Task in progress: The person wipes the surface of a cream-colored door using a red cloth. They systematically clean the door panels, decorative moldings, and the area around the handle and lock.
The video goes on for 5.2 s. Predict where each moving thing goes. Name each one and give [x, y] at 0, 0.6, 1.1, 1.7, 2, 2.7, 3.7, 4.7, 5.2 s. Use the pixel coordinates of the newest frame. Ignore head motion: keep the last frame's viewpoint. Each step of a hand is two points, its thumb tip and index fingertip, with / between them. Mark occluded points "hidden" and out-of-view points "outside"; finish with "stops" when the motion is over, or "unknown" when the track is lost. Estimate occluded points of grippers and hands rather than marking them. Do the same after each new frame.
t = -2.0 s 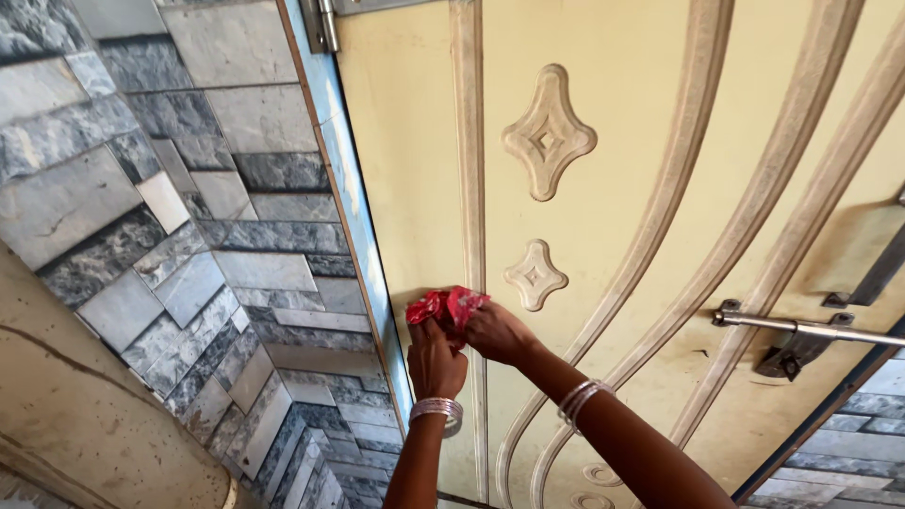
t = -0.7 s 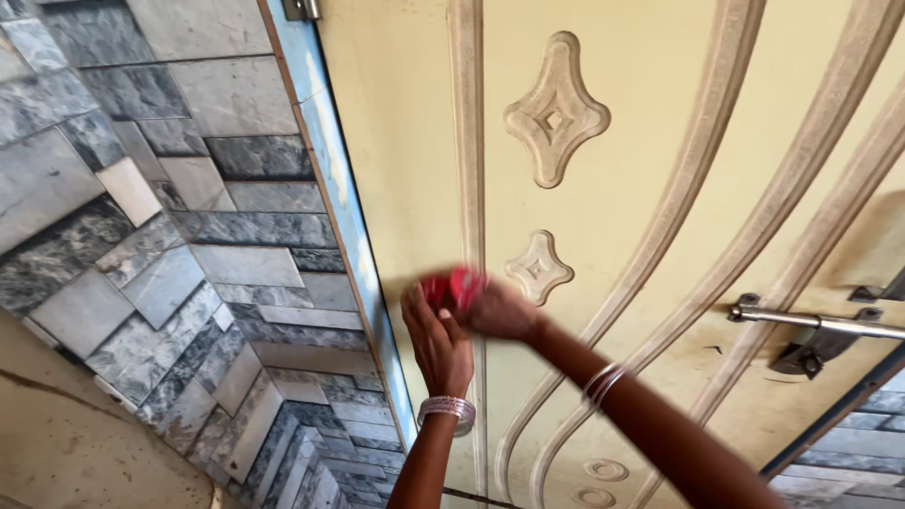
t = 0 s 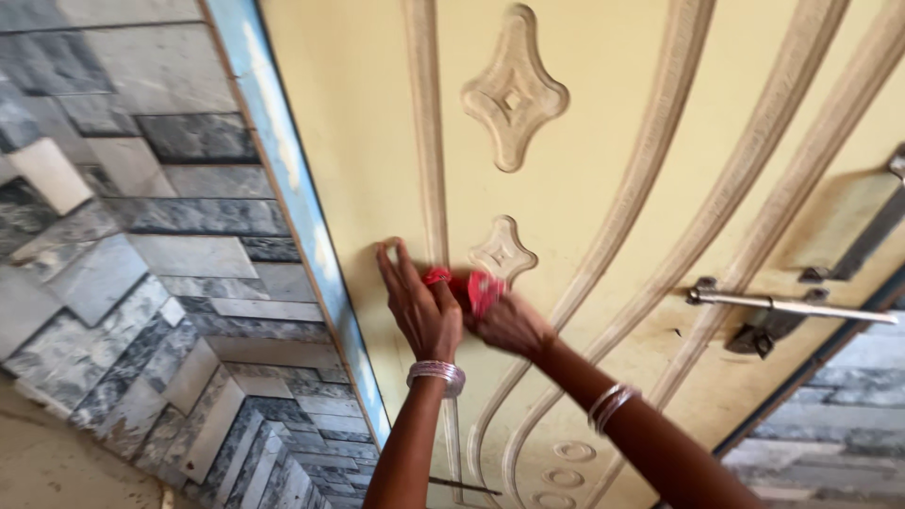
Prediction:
red patterned cloth: [468, 290] [470, 302] [614, 207] [599, 253] [552, 231] [613, 204] [538, 331] [611, 353] [520, 268]
left hand: [435, 272]/[395, 238] [445, 305]/[411, 261] [495, 304]/[475, 253] [505, 329]/[498, 251] [503, 333]/[491, 263] [499, 337]/[495, 260] [487, 349]/[494, 261] [541, 385]/[537, 303] [509, 358]/[506, 308]
right hand: [473, 316]/[449, 291] [478, 334]/[451, 308] [560, 241]/[578, 195] [569, 281]/[568, 242] [530, 271]/[524, 236] [578, 253]/[572, 212] [555, 358]/[520, 333] [604, 384]/[583, 338] [515, 304]/[497, 247]

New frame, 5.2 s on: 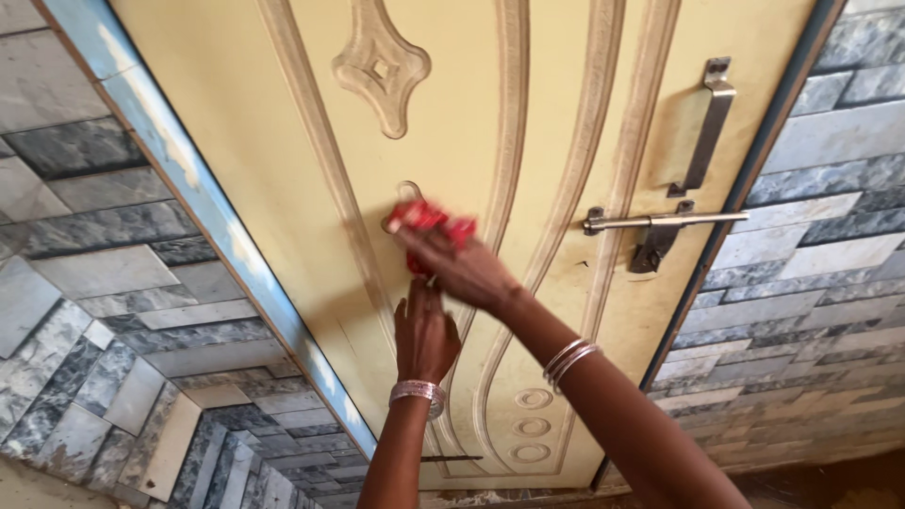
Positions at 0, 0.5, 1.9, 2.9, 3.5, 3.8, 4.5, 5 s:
red patterned cloth: [428, 229] [400, 226] [307, 258] [331, 303] [329, 330] [297, 242] [329, 239] [359, 328]
left hand: [442, 318]/[430, 272] [459, 262]/[414, 231] [322, 260]/[297, 247] [336, 299]/[325, 293] [329, 315]/[314, 312] [311, 257]/[294, 240] [340, 245]/[317, 231] [360, 317]/[342, 310]
right hand: [432, 264]/[401, 212] [426, 232]/[398, 193] [453, 196]/[436, 158] [455, 192]/[436, 159] [406, 289]/[359, 256] [409, 290]/[358, 254] [407, 296]/[366, 260] [414, 297]/[378, 265]

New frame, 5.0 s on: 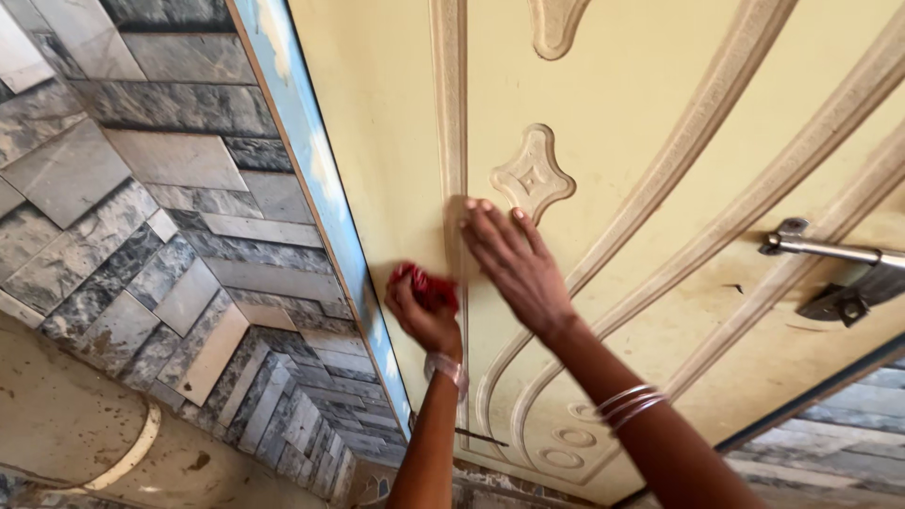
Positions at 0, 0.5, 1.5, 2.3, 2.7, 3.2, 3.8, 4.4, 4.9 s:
red patterned cloth: [426, 288] [472, 280] [514, 276] [539, 281] [627, 174] [610, 248] [617, 236] [603, 242] [651, 172]
left hand: [430, 277]/[412, 263] [474, 287]/[457, 261] [522, 296]/[538, 256] [552, 299]/[555, 263] [628, 202]/[660, 152] [606, 257]/[608, 216] [563, 231]/[591, 135] [537, 206]/[578, 143] [535, 208]/[581, 143]
right hand: [499, 271]/[468, 223] [570, 285]/[592, 232] [570, 286]/[590, 237] [578, 287]/[594, 238] [594, 302]/[599, 273] [611, 307]/[627, 260] [615, 271]/[606, 238] [585, 262]/[601, 213] [618, 205]/[639, 171]

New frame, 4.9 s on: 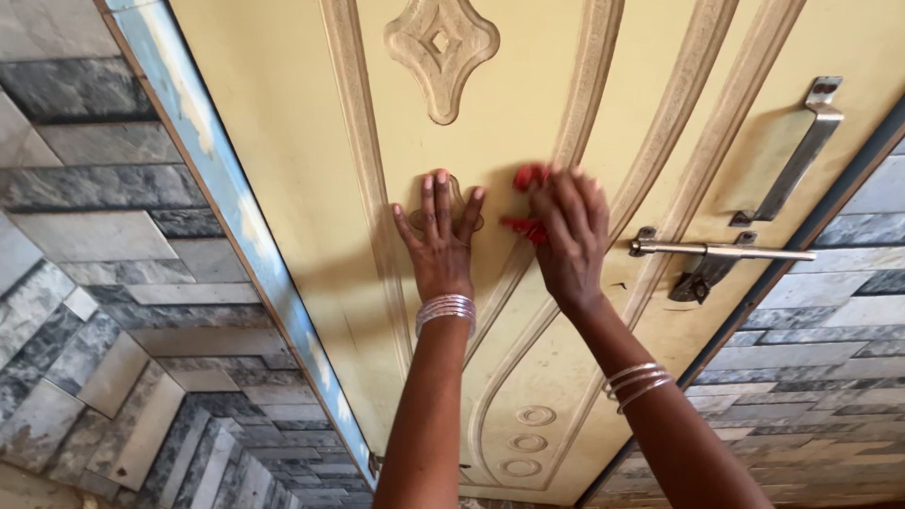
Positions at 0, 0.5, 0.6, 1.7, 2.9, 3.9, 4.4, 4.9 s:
red patterned cloth: [534, 202] [523, 288] [537, 236] [598, 266] [656, 286] [794, 254] [779, 225] [694, 317]
left hand: [450, 240]/[478, 183] [485, 283]/[517, 242] [481, 282]/[503, 246] [466, 309]/[516, 270] [508, 313]/[543, 261] [589, 281]/[617, 218] [582, 272]/[613, 218] [586, 270]/[610, 218]
right hand: [515, 231]/[525, 203] [511, 295]/[505, 282] [533, 241]/[531, 230] [563, 287]/[556, 259] [643, 305]/[642, 281] [770, 252]/[773, 224] [782, 214]/[789, 191] [709, 323]/[709, 295]

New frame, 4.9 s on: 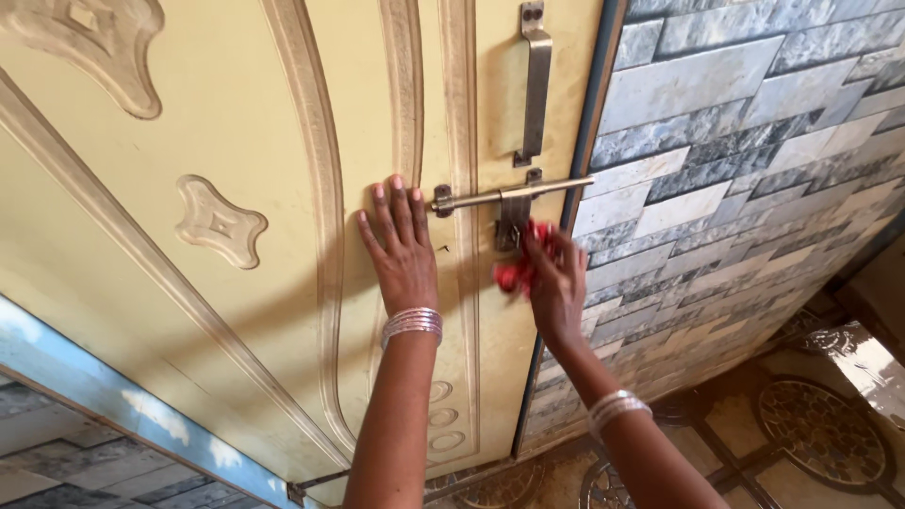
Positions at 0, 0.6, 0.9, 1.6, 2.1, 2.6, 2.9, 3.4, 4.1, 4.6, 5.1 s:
red patterned cloth: [525, 262] [536, 258] [536, 249] [499, 288] [458, 285] [442, 264] [446, 238] [441, 253] [434, 240] [444, 228] [446, 235]
left hand: [414, 243]/[414, 185] [412, 244]/[410, 190] [408, 243]/[409, 188] [426, 263]/[410, 195] [420, 257]/[412, 196] [412, 252]/[411, 196] [417, 248]/[413, 194] [413, 258]/[399, 207] [418, 315]/[378, 279] [411, 345]/[381, 282] [410, 350]/[386, 307]
right hand: [540, 263]/[529, 237] [539, 260]/[531, 232] [539, 245]/[530, 227] [499, 289]/[506, 263] [464, 289]/[455, 257] [461, 276]/[454, 249] [466, 242]/[456, 223] [457, 260]/[447, 234] [454, 245]/[444, 229] [462, 229]/[456, 218] [469, 229]/[467, 216]

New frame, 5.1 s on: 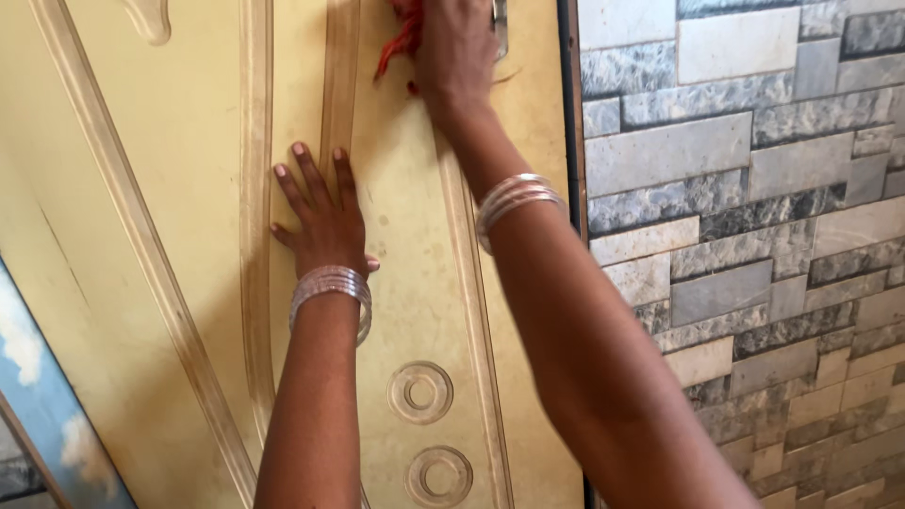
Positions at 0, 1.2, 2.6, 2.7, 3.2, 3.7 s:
red patterned cloth: [406, 28] [328, 100] [396, 235] [410, 232] [509, 151] [532, 76]
left hand: [380, 263]/[337, 146] [380, 286]/[340, 174] [350, 271]/[333, 187] [361, 276]/[333, 190] [354, 263]/[366, 187] [354, 260]/[379, 187]
right hand: [434, 22]/outside [335, 110]/[308, 66] [397, 257]/[387, 201] [416, 244]/[393, 203] [509, 158]/[497, 118] [544, 96]/[530, 62]

